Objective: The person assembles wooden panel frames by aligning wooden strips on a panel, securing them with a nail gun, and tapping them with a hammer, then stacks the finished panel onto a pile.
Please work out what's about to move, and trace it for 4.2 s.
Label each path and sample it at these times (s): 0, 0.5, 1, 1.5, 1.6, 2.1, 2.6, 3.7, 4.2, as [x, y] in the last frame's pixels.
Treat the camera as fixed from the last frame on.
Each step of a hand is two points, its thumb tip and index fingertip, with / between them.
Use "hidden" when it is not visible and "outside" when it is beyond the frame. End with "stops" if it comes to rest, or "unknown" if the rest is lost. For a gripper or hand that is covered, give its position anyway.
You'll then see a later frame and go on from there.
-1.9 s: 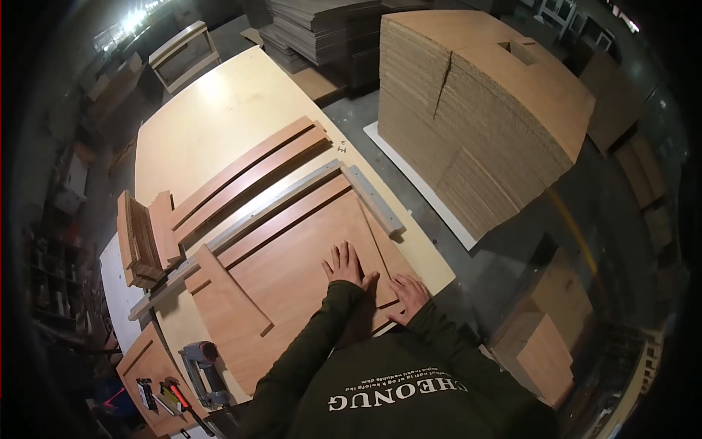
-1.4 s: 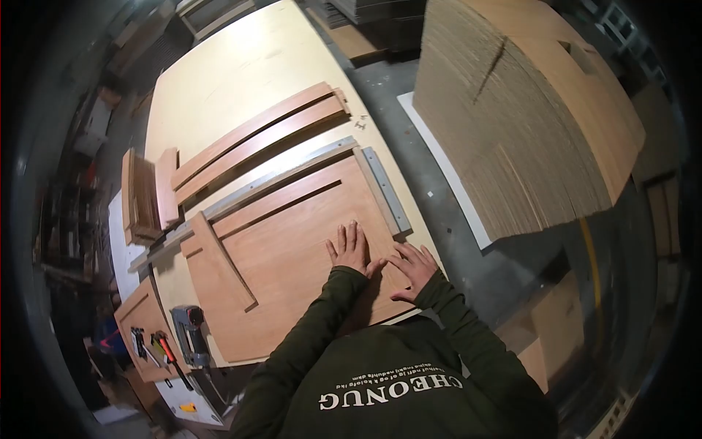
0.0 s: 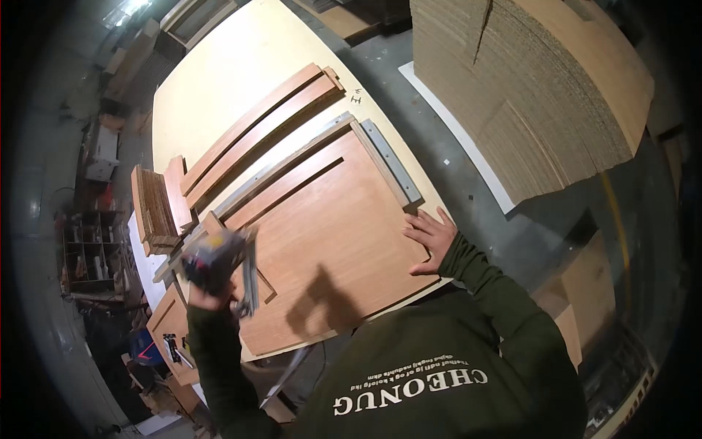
grey pneumatic nail gun: [223, 263] [315, 158] [315, 154] [325, 142] [327, 136] [326, 137] [332, 142] [373, 216] [370, 212]
left hand: [220, 276]/[222, 248] [313, 174]/[311, 170] [316, 169]/[314, 162] [326, 159]/[324, 154] [331, 152]/[328, 150] [331, 153]/[329, 152] [334, 159]/[332, 156] [377, 237]/[374, 219] [372, 230]/[373, 216]
right hand: [415, 271]/[407, 230] [424, 262]/[414, 223] stops

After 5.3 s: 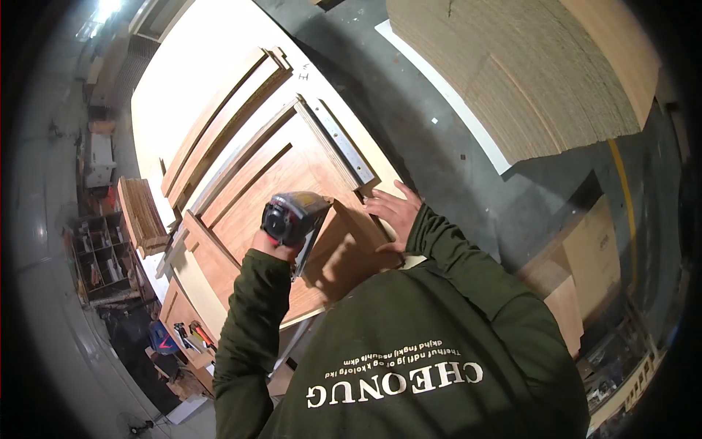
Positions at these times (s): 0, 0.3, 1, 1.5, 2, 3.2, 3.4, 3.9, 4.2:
grey pneumatic nail gun: [296, 219] [315, 260] [346, 266] [325, 275] [336, 279] [211, 314] stops
short wooden strip: [215, 248] [215, 248] [215, 248] [215, 248] [215, 248] [232, 277] [229, 272] [229, 264] [223, 269]
left hand: [300, 241]/[300, 217] [320, 280]/[319, 263] [349, 289]/[344, 276] [329, 295]/[328, 280] [326, 305]/[322, 285] [236, 326]/[216, 315] [231, 321]/[211, 310] [227, 316]/[209, 305] [225, 316]/[209, 305]
right hand: [379, 250]/[370, 208] [384, 247]/[370, 207] [393, 246]/[371, 208] [382, 233]/[369, 206] [379, 233]/[367, 206] [227, 311]/[216, 297] [222, 306]/[205, 290] [224, 299]/[203, 274] unknown

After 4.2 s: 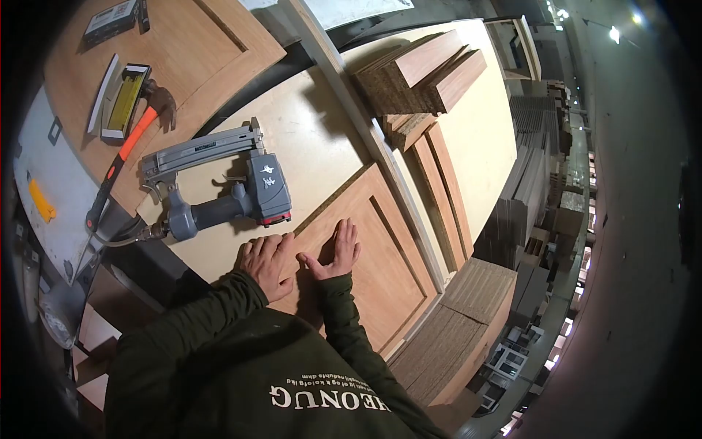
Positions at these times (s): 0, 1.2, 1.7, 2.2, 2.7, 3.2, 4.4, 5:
grey pneumatic nail gun: [222, 184] [222, 184] [222, 184] [222, 184] [235, 175] [340, 156] [380, 175] [373, 176]
short wooden strip: [324, 225] [328, 222] [306, 236] [312, 229] [313, 233] hidden [321, 237] [321, 237]
left hand: [286, 279]/[288, 234] [292, 283]/[289, 239] [257, 290]/[258, 269] [256, 288]/[260, 266] [241, 219]/[244, 166] [349, 192]/[356, 179] [386, 201]/[389, 193] [377, 207]/[381, 197]

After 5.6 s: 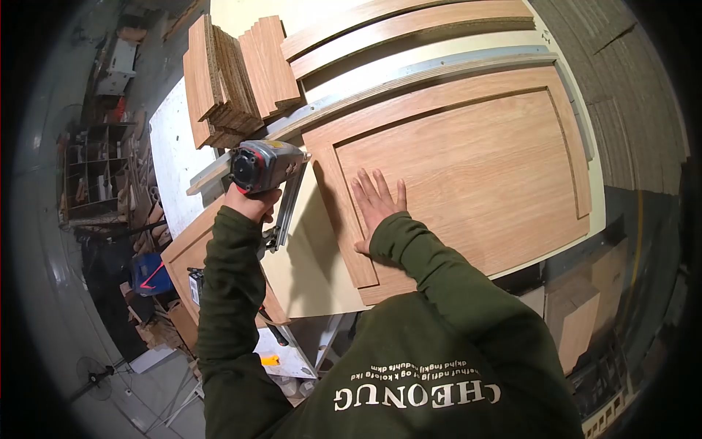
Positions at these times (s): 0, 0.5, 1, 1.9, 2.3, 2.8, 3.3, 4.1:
grey pneumatic nail gun: [269, 176] [298, 219] [314, 245] [302, 254] [340, 310] [342, 313] [326, 312] [291, 247]
left hand: [279, 191]/[275, 182] [304, 236]/[304, 218] [323, 265]/[321, 242] [314, 272]/[311, 250] [342, 327]/[342, 312] [342, 331]/[341, 320] [330, 329]/[330, 317] [294, 258]/[279, 248]

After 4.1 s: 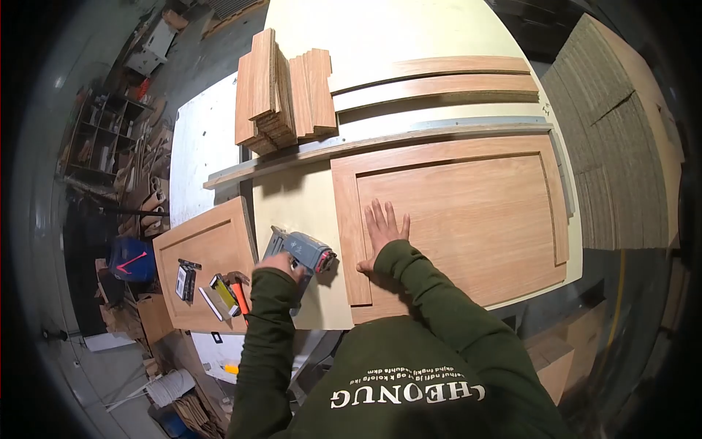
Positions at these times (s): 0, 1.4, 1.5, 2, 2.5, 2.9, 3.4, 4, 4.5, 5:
long wooden strip: [430, 68] [449, 67] [452, 57] [443, 185] [468, 322] [496, 311] [497, 300] [466, 288] [462, 283] [462, 284]
left hand: [301, 264]/[287, 254] [371, 87]/[357, 69] [368, 89]/[356, 74] [355, 278]/[336, 258] [373, 350]/[366, 328] [383, 329]/[375, 308] [353, 308]/[337, 296] [357, 309]/[345, 297] stops

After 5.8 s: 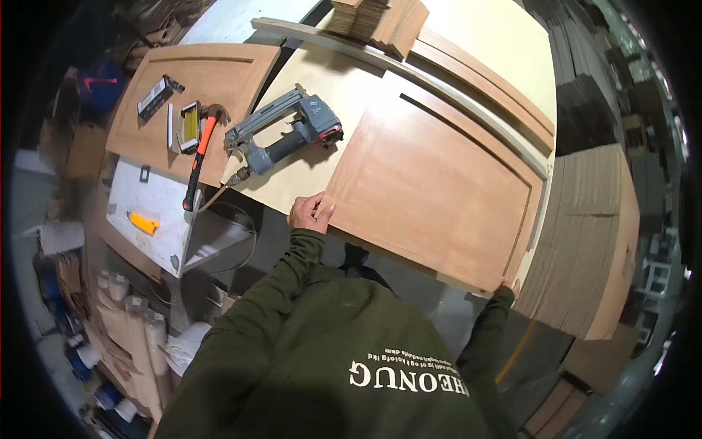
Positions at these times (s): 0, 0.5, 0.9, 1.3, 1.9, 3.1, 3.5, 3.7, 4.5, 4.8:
claw hammer with orange handle: [201, 153] [201, 153] [201, 153] [201, 153] [202, 147] [284, 214] [285, 219] [288, 219] [335, 199] [522, 318]
long wooden strip: [420, 248] [391, 248] [394, 239] [401, 250] [404, 251] [407, 249] [407, 246] [406, 249] [449, 266] [473, 284]
left hand: [332, 208]/[322, 196] [324, 210]/[310, 192] [324, 210]/[312, 190] [289, 191]/[279, 167] [221, 150]/[210, 137] [281, 220]/[283, 228] [282, 222]/[285, 230] [284, 224]/[287, 231] [345, 233]/[344, 204] [489, 300]/[510, 282]
right hand: [505, 275]/[518, 275] [353, 240]/[362, 208] [353, 236]/[363, 209] [355, 236]/[364, 209] [353, 236]/[359, 205] [354, 235]/[358, 204] [355, 235]/[357, 204] [357, 235]/[358, 204] [369, 252]/[392, 210] [522, 312]/[522, 305]

